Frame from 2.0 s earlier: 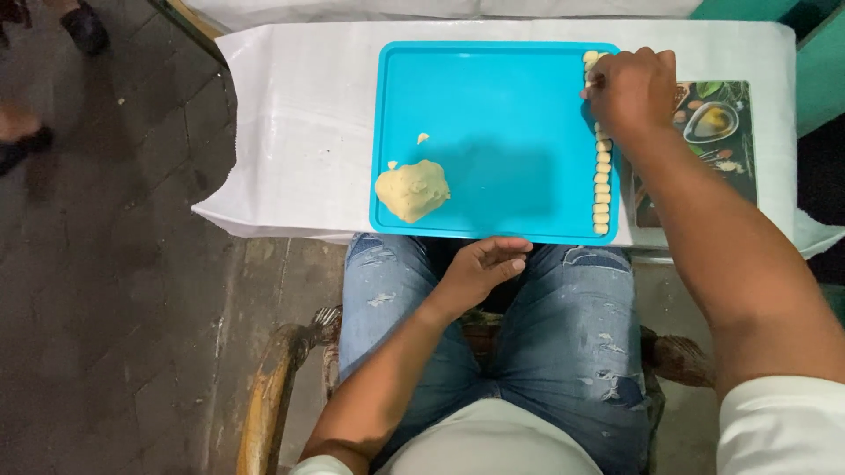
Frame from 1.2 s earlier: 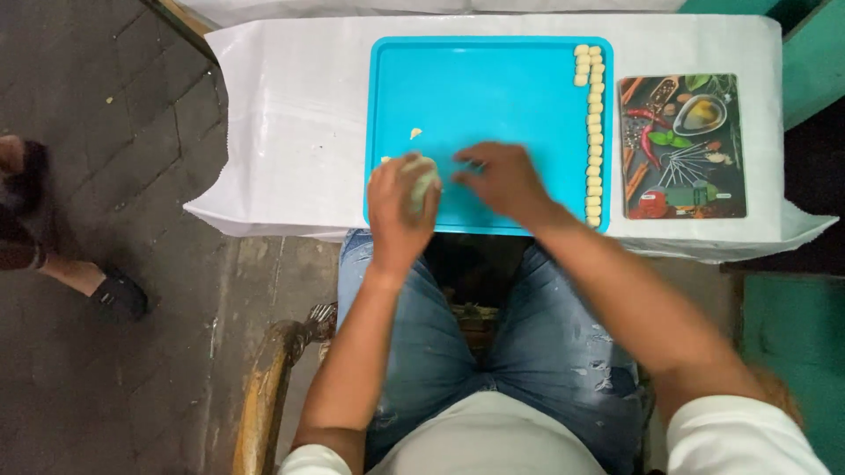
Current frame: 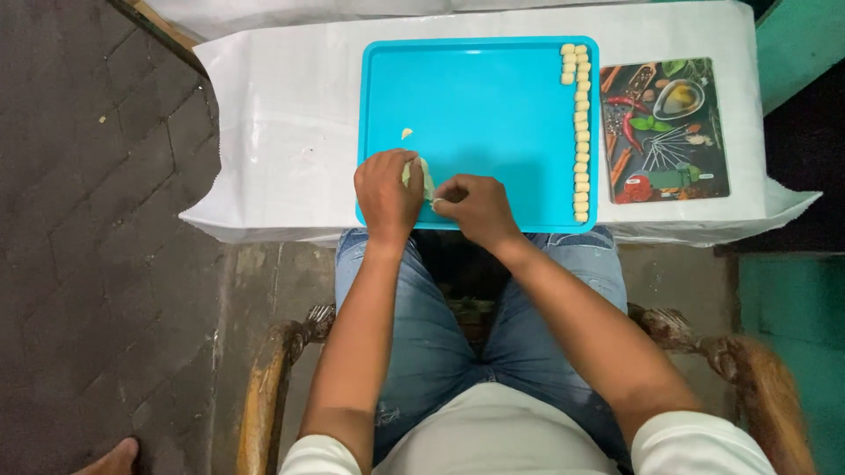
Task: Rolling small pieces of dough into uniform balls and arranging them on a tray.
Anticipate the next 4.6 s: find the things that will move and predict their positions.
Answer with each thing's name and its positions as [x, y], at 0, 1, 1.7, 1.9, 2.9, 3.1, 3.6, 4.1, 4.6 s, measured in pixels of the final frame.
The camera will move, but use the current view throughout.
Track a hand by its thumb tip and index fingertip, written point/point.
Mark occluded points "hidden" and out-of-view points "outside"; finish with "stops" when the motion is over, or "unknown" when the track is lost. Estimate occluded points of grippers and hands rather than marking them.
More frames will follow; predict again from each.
small dough piece: [437, 203] [457, 201] [580, 38] [616, 44] [752, 65] [738, 75] [706, 99] [693, 121] [681, 141]
right hand: [431, 204]/[438, 195] [458, 185]/[451, 193] [571, 35]/[557, 47] [650, 11]/[638, 18] [736, 65]/[734, 68] [729, 83]/[723, 72] [684, 103]/[697, 99] [687, 100]/[702, 104] [728, 75]/[731, 77]

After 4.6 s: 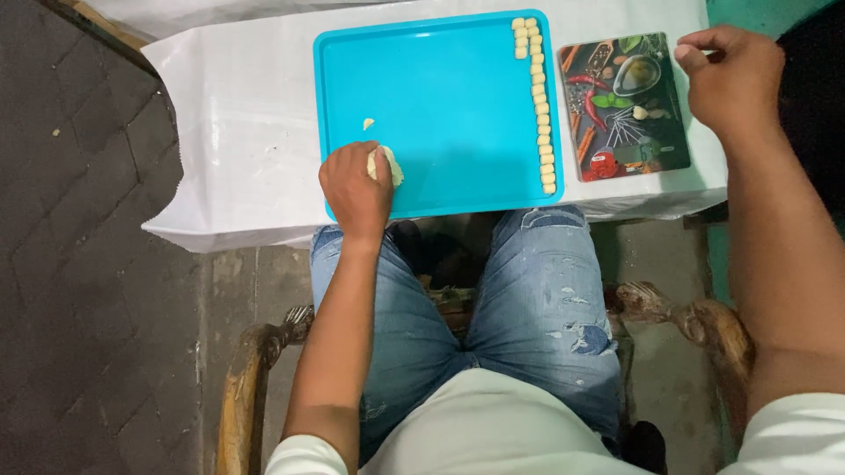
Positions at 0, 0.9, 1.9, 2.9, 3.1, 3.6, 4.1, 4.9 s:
large dough lump: [385, 168] [384, 167] [382, 169] [356, 172] stops
small dough piece: [640, 113] [640, 113] [639, 92] [498, 172] [464, 190] [464, 199] [452, 194] [457, 195]
left hand: [379, 150]/[379, 145] [379, 151]/[378, 146] [382, 151]/[380, 147] [455, 140]/[448, 118] [456, 189]/[467, 172] [467, 206]/[466, 186] [456, 200]/[456, 182] [455, 207]/[456, 195]
right hand: [678, 46]/[681, 47] [676, 49]/[682, 51] [645, 90]/[652, 97] [456, 189]/[449, 190] [467, 182]/[459, 194] [459, 186]/[450, 206] [461, 191]/[447, 201] [456, 202]/[453, 208]

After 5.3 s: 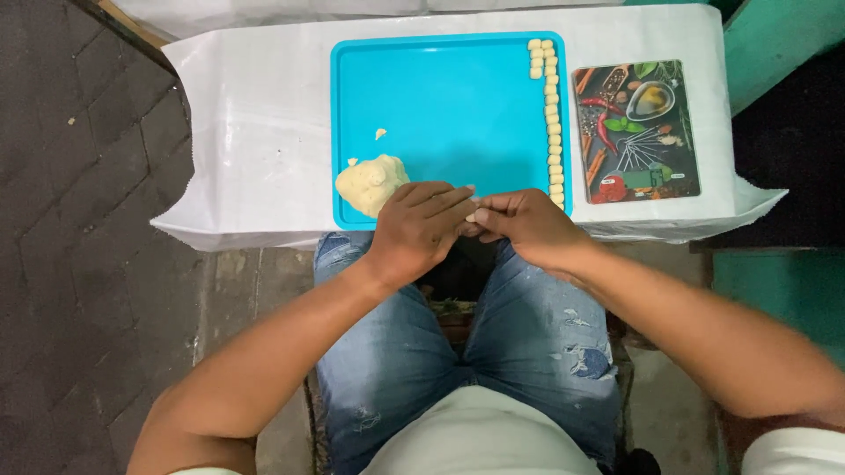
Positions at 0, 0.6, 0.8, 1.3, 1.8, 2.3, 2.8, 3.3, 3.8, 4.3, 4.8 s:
left hand: [466, 219]/[472, 205] [466, 207]/[463, 167] [467, 195]/[469, 163] [475, 209]/[487, 206] [479, 207]/[491, 210] [478, 208]/[489, 217] [479, 212]/[490, 217] [484, 219]/[498, 222] [474, 207]/[495, 220] [452, 139]/[518, 148] [498, 177]/[547, 148]
right hand: [475, 212]/[462, 217] [478, 210]/[468, 199] [468, 229]/[474, 209] [469, 219]/[455, 200] [471, 223]/[464, 203] [475, 218]/[461, 204] [475, 223]/[464, 210] [470, 228]/[479, 218] [471, 232]/[471, 217] [464, 220]/[465, 205] [458, 245]/[456, 168]

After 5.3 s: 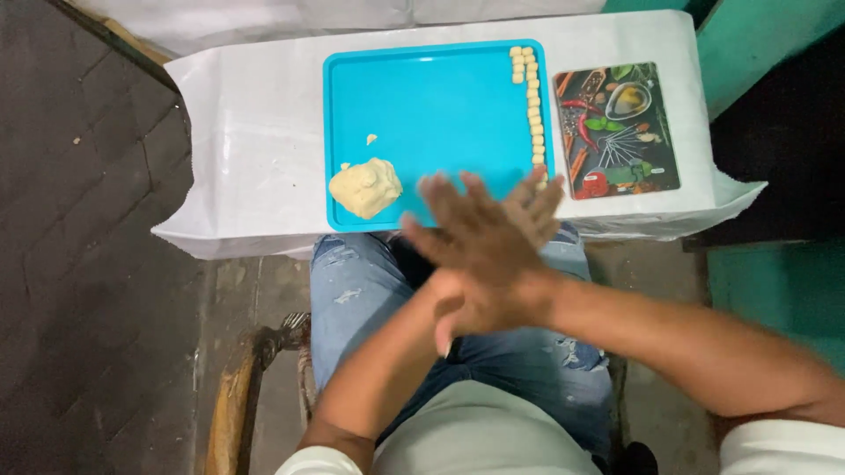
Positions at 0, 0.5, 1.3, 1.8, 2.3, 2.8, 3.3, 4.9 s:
left hand: [430, 264]/[450, 180] [474, 181]/[551, 171] [429, 168]/[525, 152] [415, 160]/[508, 145] [409, 155]/[504, 132] [430, 160]/[528, 140] [436, 162]/[525, 141] [444, 173]/[540, 154]
right hand: [438, 328]/[417, 204] [447, 350]/[409, 224] [457, 253]/[452, 140] [458, 275]/[442, 157] [446, 314]/[428, 187] [438, 335]/[413, 215] [441, 354]/[405, 230] [441, 364]/[402, 234]

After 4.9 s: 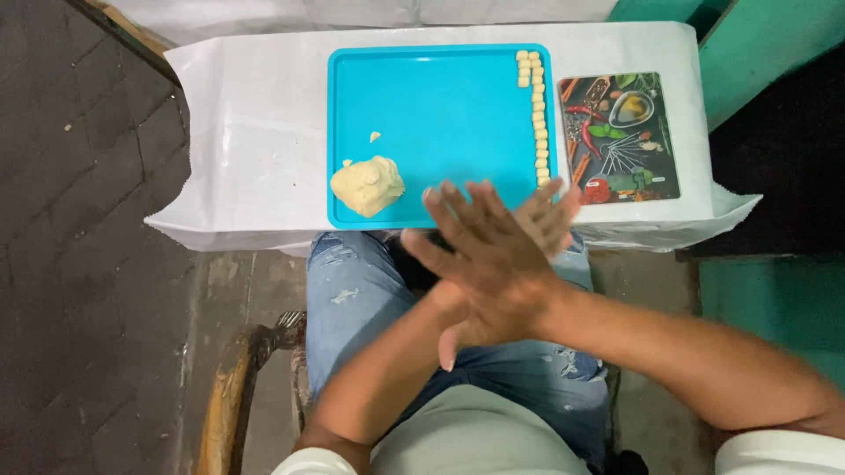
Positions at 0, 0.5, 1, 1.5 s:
left hand: [451, 174]/[546, 159] [448, 181]/[543, 164] [488, 272]/[480, 179] [443, 181]/[541, 170]
right hand: [446, 367]/[411, 234] [460, 341]/[430, 201] [469, 309]/[454, 173] [473, 250]/[469, 144]

